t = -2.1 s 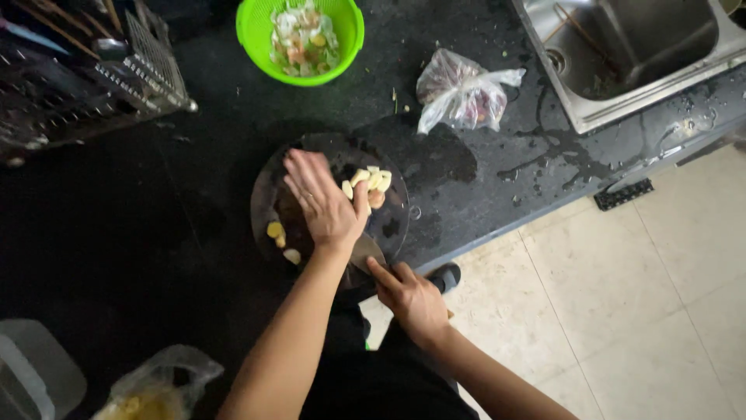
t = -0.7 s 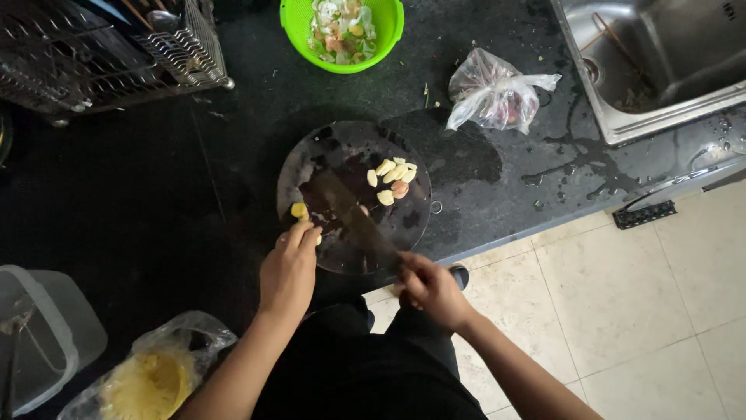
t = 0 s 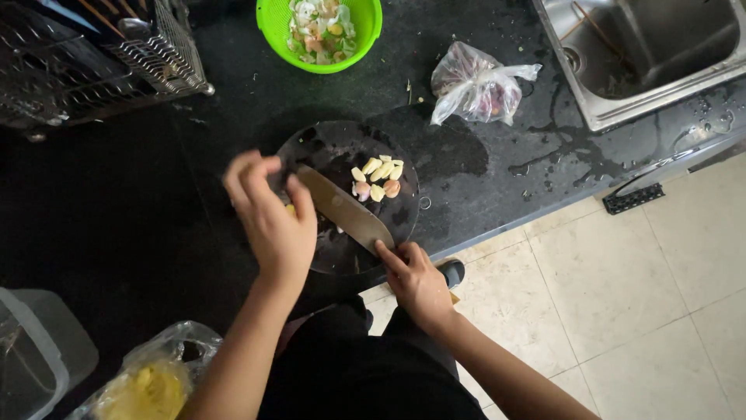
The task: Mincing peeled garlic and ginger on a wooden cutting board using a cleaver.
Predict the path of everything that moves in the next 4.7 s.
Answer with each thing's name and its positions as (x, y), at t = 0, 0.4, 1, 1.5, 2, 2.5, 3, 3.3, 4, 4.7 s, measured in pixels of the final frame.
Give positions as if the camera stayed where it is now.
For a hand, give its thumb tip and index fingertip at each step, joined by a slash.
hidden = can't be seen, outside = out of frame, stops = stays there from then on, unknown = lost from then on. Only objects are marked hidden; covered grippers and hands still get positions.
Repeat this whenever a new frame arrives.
steel cleaver: (353, 217) (373, 233) (371, 227) (379, 235) (378, 234) (354, 235) (335, 215) (340, 231) (347, 245) (354, 242)
left hand: (291, 180)/(278, 166) (372, 124)/(328, 83) (383, 157)/(340, 125) (392, 159)/(355, 127) (360, 170)/(330, 141) (308, 225)/(287, 218) (313, 237)/(304, 221) (263, 161)/(234, 132) (360, 180)/(311, 150) (351, 161)/(291, 133)
right hand: (391, 271)/(380, 246) (387, 271)/(378, 243) (388, 272)/(378, 244) (387, 267)/(379, 241) (391, 274)/(387, 244) (387, 281)/(379, 264) (372, 275)/(367, 246) (372, 278)/(361, 256) (359, 280)/(354, 251) (359, 278)/(355, 249)

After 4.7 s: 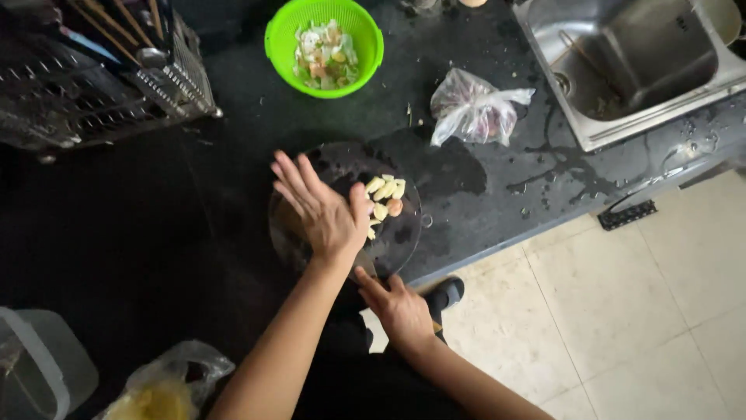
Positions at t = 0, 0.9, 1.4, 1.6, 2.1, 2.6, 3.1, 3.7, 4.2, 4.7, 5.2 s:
steel cleaver: (359, 262) (352, 216) (349, 243) (361, 251) (364, 255) (361, 254) (354, 199) (344, 230) (351, 219) (345, 244) (339, 245)
yellow piece of peeled ginger: hidden (335, 242) hidden hidden hidden hidden (324, 237) (324, 237) (324, 237) (324, 237) (318, 228)
left hand: (358, 187)/(300, 161) (329, 255)/(319, 239) (300, 187)/(270, 156) (363, 151)/(316, 110) (382, 177)/(334, 143) (366, 181)/(321, 150) (230, 177)/(176, 168) (277, 262)/(274, 249) (273, 265)/(270, 251) (268, 265)/(260, 252) (279, 262)/(276, 249)
right hand: (364, 298)/(360, 270) (378, 279)/(375, 256) (370, 293)/(365, 267) (367, 292)/(365, 261) (366, 291)/(362, 260) (365, 293)/(362, 262) (380, 273)/(379, 243) (378, 294)/(394, 282) (381, 300)/(402, 296) (379, 305)/(401, 300) (377, 308)/(390, 298)

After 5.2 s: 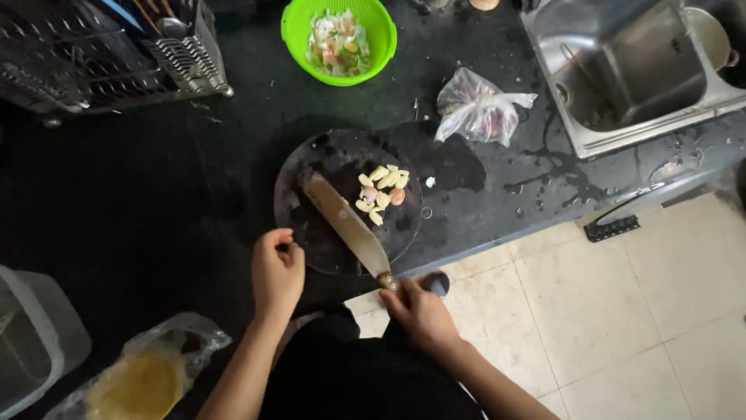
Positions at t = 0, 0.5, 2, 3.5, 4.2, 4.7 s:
steel cleaver: (350, 229) (422, 194) (429, 152) (402, 172) (405, 171) (406, 167)
pile of peeled garlic cloves: (382, 189) (382, 189) (397, 164) (391, 176) (397, 174) (385, 172)
left hand: (291, 241)/(289, 228) (330, 207)/(312, 193) (386, 188)/(373, 167) (374, 180)/(371, 172) (377, 183)/(382, 171) (384, 201)/(393, 195)
right hand: (384, 291)/(395, 283) (438, 251)/(447, 223) (438, 215)/(447, 202) (417, 207)/(427, 210) (420, 207)/(431, 210) (425, 204)/(434, 206)

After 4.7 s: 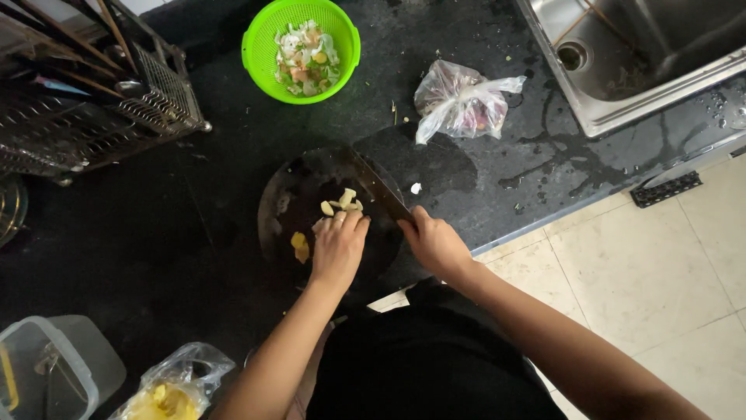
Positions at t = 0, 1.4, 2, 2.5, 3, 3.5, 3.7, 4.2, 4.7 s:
steel cleaver: (378, 189) (384, 191) (380, 191) (382, 186) (359, 193) (356, 192) (366, 192) (376, 192) (365, 192)
left hand: (359, 228)/(367, 220) (343, 219)/(351, 198) (341, 215)/(345, 191) (364, 214)/(354, 193) (347, 207)/(349, 197) (347, 203)/(349, 207) (349, 202)/(350, 203) (354, 212)/(353, 198) (349, 207)/(354, 212)
right hand: (401, 225)/(413, 225) (404, 227)/(418, 228) (403, 227)/(416, 229) (399, 230)/(409, 224) (404, 240)/(393, 225) stops

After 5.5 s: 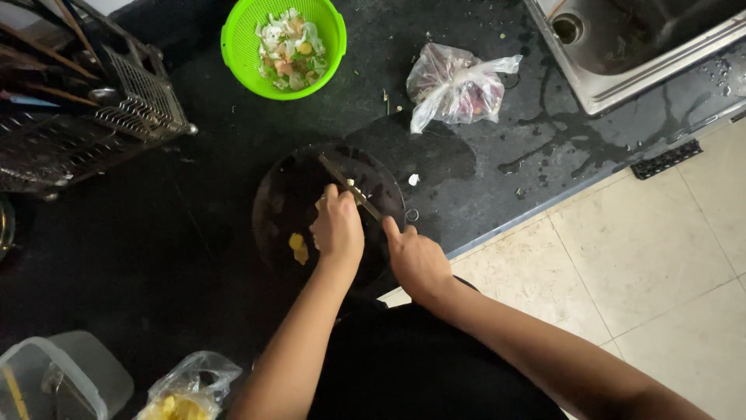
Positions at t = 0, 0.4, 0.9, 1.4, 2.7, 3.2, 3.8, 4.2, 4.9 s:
pile of peeled garlic cloves: (340, 198) (351, 195) (352, 196) (354, 200) (359, 201) (360, 200) (360, 197) stops

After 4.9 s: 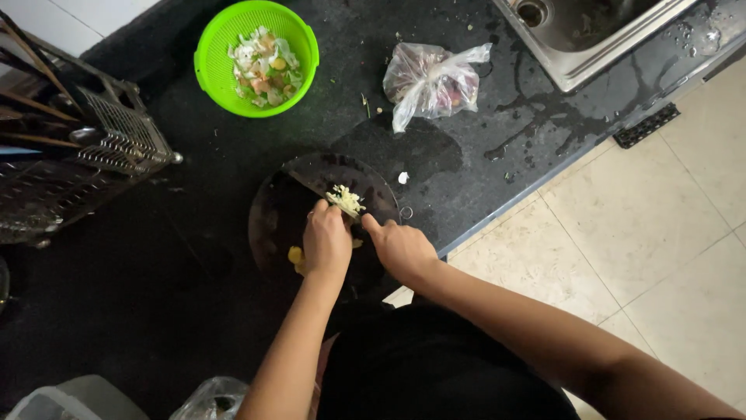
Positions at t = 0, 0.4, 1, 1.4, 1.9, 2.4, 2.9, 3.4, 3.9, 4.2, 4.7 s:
steel cleaver: (328, 197) (327, 198) (328, 201) (326, 201) (336, 193) (346, 194) (342, 201) (345, 204) (346, 199) (346, 195) (331, 198)
left hand: (337, 227)/(339, 226) (338, 227)/(338, 225) (340, 228)/(340, 226) (339, 228)/(340, 226) (334, 215)/(334, 210) (338, 220)/(331, 219) (339, 221)/(329, 220) (329, 215)/(323, 217) (337, 216)/(335, 211) (335, 214)/(334, 213) (339, 222)/(337, 218)
right hand: (385, 241)/(373, 233) (383, 241)/(372, 234) (384, 242)/(371, 232) (384, 245)/(371, 233) (374, 230)/(373, 218) (373, 231)/(374, 219) (373, 235)/(373, 223) (375, 235)/(374, 223) (373, 234)/(375, 224) (375, 230)/(376, 219) (380, 235)/(376, 226)

